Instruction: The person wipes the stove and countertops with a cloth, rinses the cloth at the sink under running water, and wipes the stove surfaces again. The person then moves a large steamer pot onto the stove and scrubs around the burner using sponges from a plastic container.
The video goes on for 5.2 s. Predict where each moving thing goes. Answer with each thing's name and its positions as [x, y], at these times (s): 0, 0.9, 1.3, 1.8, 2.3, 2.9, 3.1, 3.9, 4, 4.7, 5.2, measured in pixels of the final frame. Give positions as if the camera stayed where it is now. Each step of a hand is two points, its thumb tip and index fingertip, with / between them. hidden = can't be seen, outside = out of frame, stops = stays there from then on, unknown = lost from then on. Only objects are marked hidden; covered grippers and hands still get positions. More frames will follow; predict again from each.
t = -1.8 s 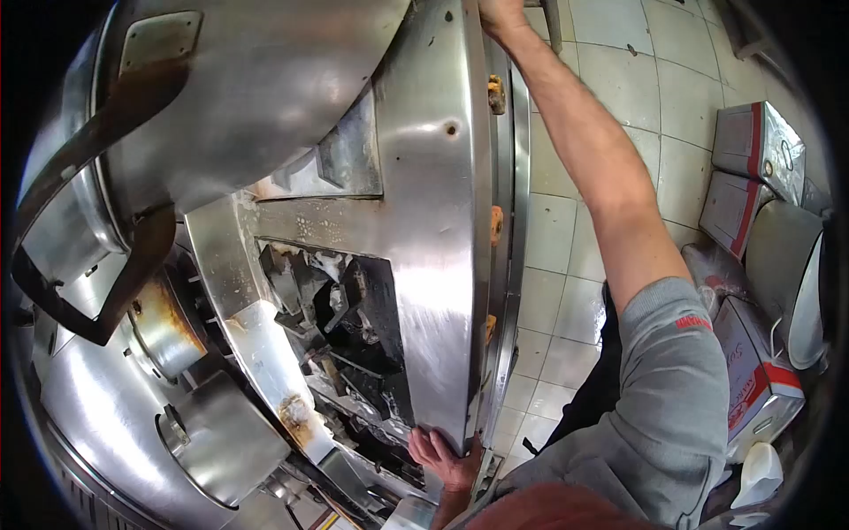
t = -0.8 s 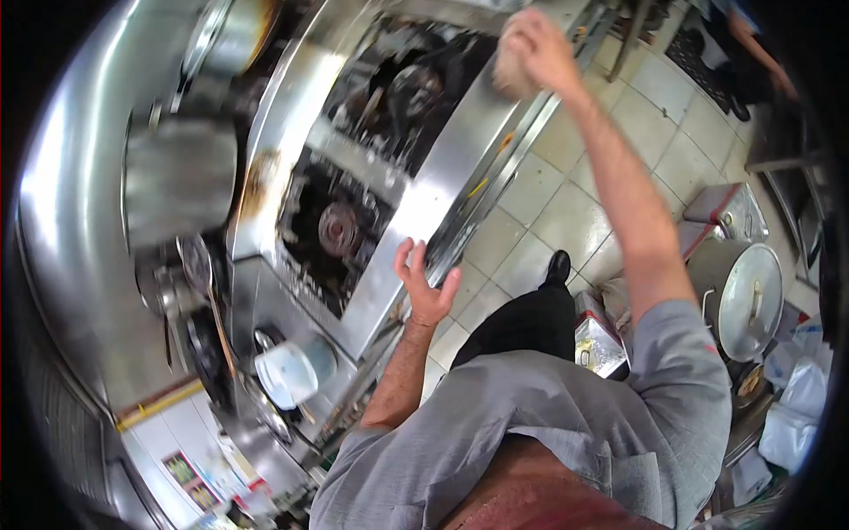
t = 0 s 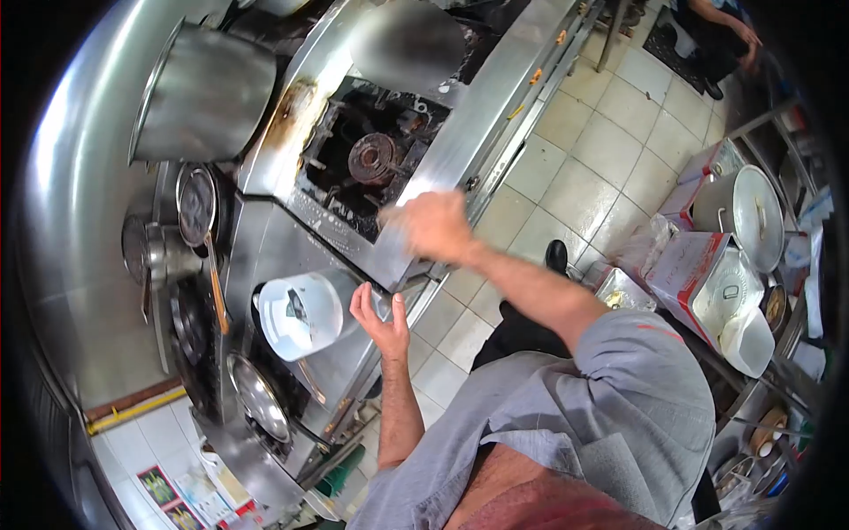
beige cleaning cloth: [395, 223] [506, 142] [514, 118] [554, 81] [500, 141] [529, 116] [463, 232] [511, 147] [526, 110] [486, 193] [481, 196]
left hand: [397, 295]/[367, 283] [454, 213]/[431, 169] [458, 210]/[433, 169] [454, 212]/[431, 172] [453, 212]/[432, 167] stops
right hand: [413, 231]/[403, 220] [502, 155]/[504, 141] [521, 108]/[519, 99] [546, 91]/[549, 80] [496, 149]/[498, 126] [516, 134]/[521, 111] [453, 263]/[441, 237] [510, 149]/[514, 135] [525, 119]/[528, 103] [486, 195]/[494, 179] [480, 194]/[482, 185]

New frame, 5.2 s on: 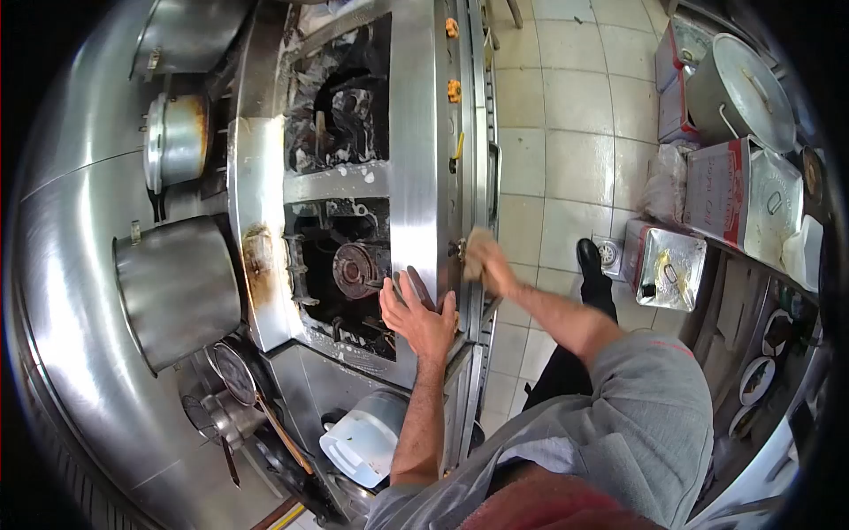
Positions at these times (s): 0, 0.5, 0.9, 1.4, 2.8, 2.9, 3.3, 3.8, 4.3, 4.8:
beige cleaning cloth: [476, 252] [478, 196] [467, 266] [478, 131] [421, 380] [411, 404] [383, 295] [380, 145] [396, 372] [385, 260]
left hand: [449, 297]/[402, 275] [449, 294]/[399, 274] [450, 296]/[400, 277] [448, 290]/[400, 274] [414, 441]/[381, 425] [411, 441]/[381, 426] [419, 420]/[391, 411] [427, 386]/[394, 380] [403, 400]/[376, 395] [403, 404]/[377, 397]
right hand: [474, 251]/[471, 239] [480, 215]/[472, 198] [461, 297]/[450, 280] [474, 160]/[469, 143] [414, 412]/[412, 405] [412, 427]/[410, 419] [396, 326]/[379, 299] [399, 164]/[385, 139] [419, 386]/[406, 372] [401, 281]/[394, 259]

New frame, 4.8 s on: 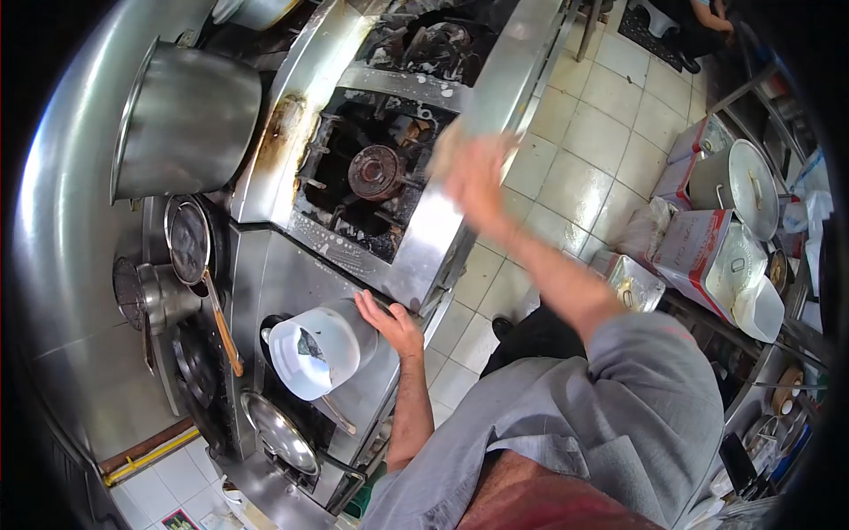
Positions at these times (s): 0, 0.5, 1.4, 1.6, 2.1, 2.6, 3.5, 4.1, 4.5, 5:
beige cleaning cloth: [448, 152] [549, 149] [517, 196] [473, 103] [294, 259] [273, 237] [398, 258] [381, 288] [429, 55] [362, 55]
left hand: [395, 303]/[364, 292] [400, 300]/[371, 288] [378, 322]/[349, 314] [378, 325]/[353, 321] [379, 323]/[355, 317] [383, 321]/[355, 318] [378, 318]/[354, 316] [381, 320]/[358, 316] [376, 311]/[354, 314] [374, 304]/[354, 313]
right hand: [453, 176]/[457, 155] [550, 149]/[554, 137] [500, 161]/[493, 144] [473, 130]/[463, 114] [279, 246]/[276, 236] [289, 238]/[273, 232] [386, 248]/[363, 243] [392, 293]/[375, 295] [417, 35]/[400, 20] [347, 84]/[330, 83]

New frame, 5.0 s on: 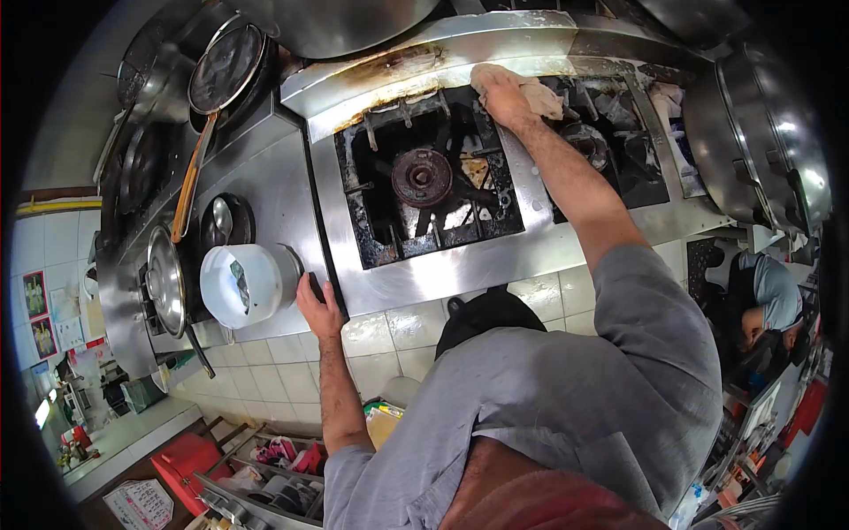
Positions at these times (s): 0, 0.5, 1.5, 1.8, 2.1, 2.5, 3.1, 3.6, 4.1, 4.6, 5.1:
beige cleaning cloth: [528, 94] [543, 212] [576, 12] [545, 12] [664, 34] [532, 73] [639, 60] [639, 81] [632, 54] [631, 41] [581, 6]
left hand: [326, 284]/[306, 275] [329, 286]/[306, 275] [368, 268]/[338, 276] stops
right hand: [489, 98]/[479, 79] [533, 241]/[531, 214] [564, 42]/[559, 16] [546, 39]/[530, 19] [656, 49]/[656, 29] [538, 77]/[526, 74] [640, 56]/[637, 51] [648, 70]/[643, 64] [651, 38]/[658, 53] [620, 25]/[642, 27] [580, 25]/[572, 17]

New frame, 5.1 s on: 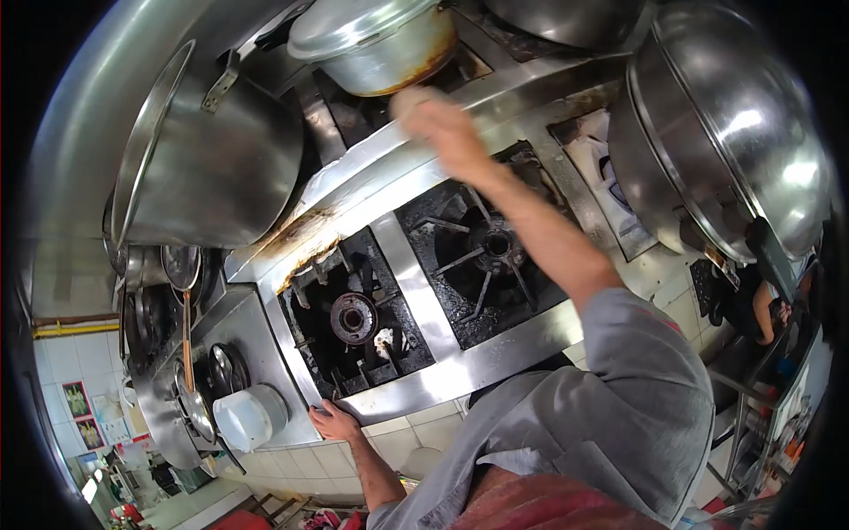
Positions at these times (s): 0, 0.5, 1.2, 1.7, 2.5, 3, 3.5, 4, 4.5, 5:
beige cleaning cloth: [417, 107] [544, 85] [578, 333] [538, 362] [721, 241] [615, 252] [643, 324] [446, 387] [336, 433] [298, 380]
left hand: [324, 401]/[310, 408] [324, 400]/[310, 407] [325, 404]/[309, 409] [359, 413]/[332, 415] [420, 453]/[394, 458] [431, 469]/[411, 471] [408, 475]/[395, 477] [402, 487]/[388, 486] [312, 460]/[295, 454] [295, 414]/[282, 406]
right hand: [423, 133]/[411, 129] [549, 102]/[541, 83] [580, 346]/[577, 335] [548, 379]/[538, 372] [726, 243]/[724, 226] [633, 255]/[626, 238] [657, 309]/[654, 294] [443, 403]/[441, 392] [351, 445]/[342, 445] [302, 403]/[293, 388]

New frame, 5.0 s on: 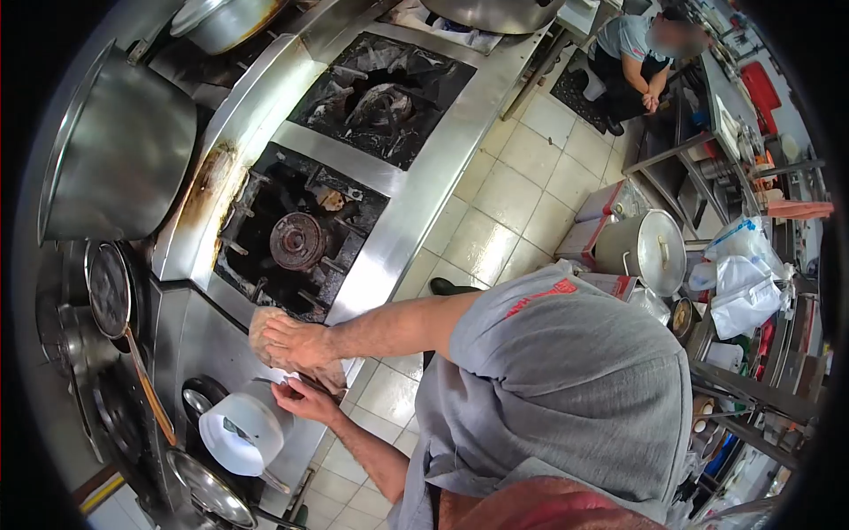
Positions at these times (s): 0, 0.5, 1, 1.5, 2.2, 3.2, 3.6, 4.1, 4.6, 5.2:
beige cleaning cloth: [271, 333] [266, 339] [266, 350] [208, 313] [188, 335] [333, 322] [435, 152] [524, 48] [546, 61] [519, 72]
left hand: [290, 379]/[272, 384] [292, 388]/[270, 389] [306, 397]/[291, 394] [302, 398]/[289, 395] [300, 405]/[287, 402] [312, 375]/[296, 367] [355, 296]/[338, 289] [495, 134]/[478, 112] [497, 138]/[493, 103] [494, 139]/[491, 104]
right hand: [290, 362]/[270, 346] [289, 365]/[273, 354] [293, 362]/[271, 363] [225, 322]/[214, 325] [194, 343]/[188, 339] [334, 361]/[324, 344] [429, 174]/[428, 155] [516, 53]/[524, 43] [551, 57]/[554, 56] [519, 79]/[526, 65]

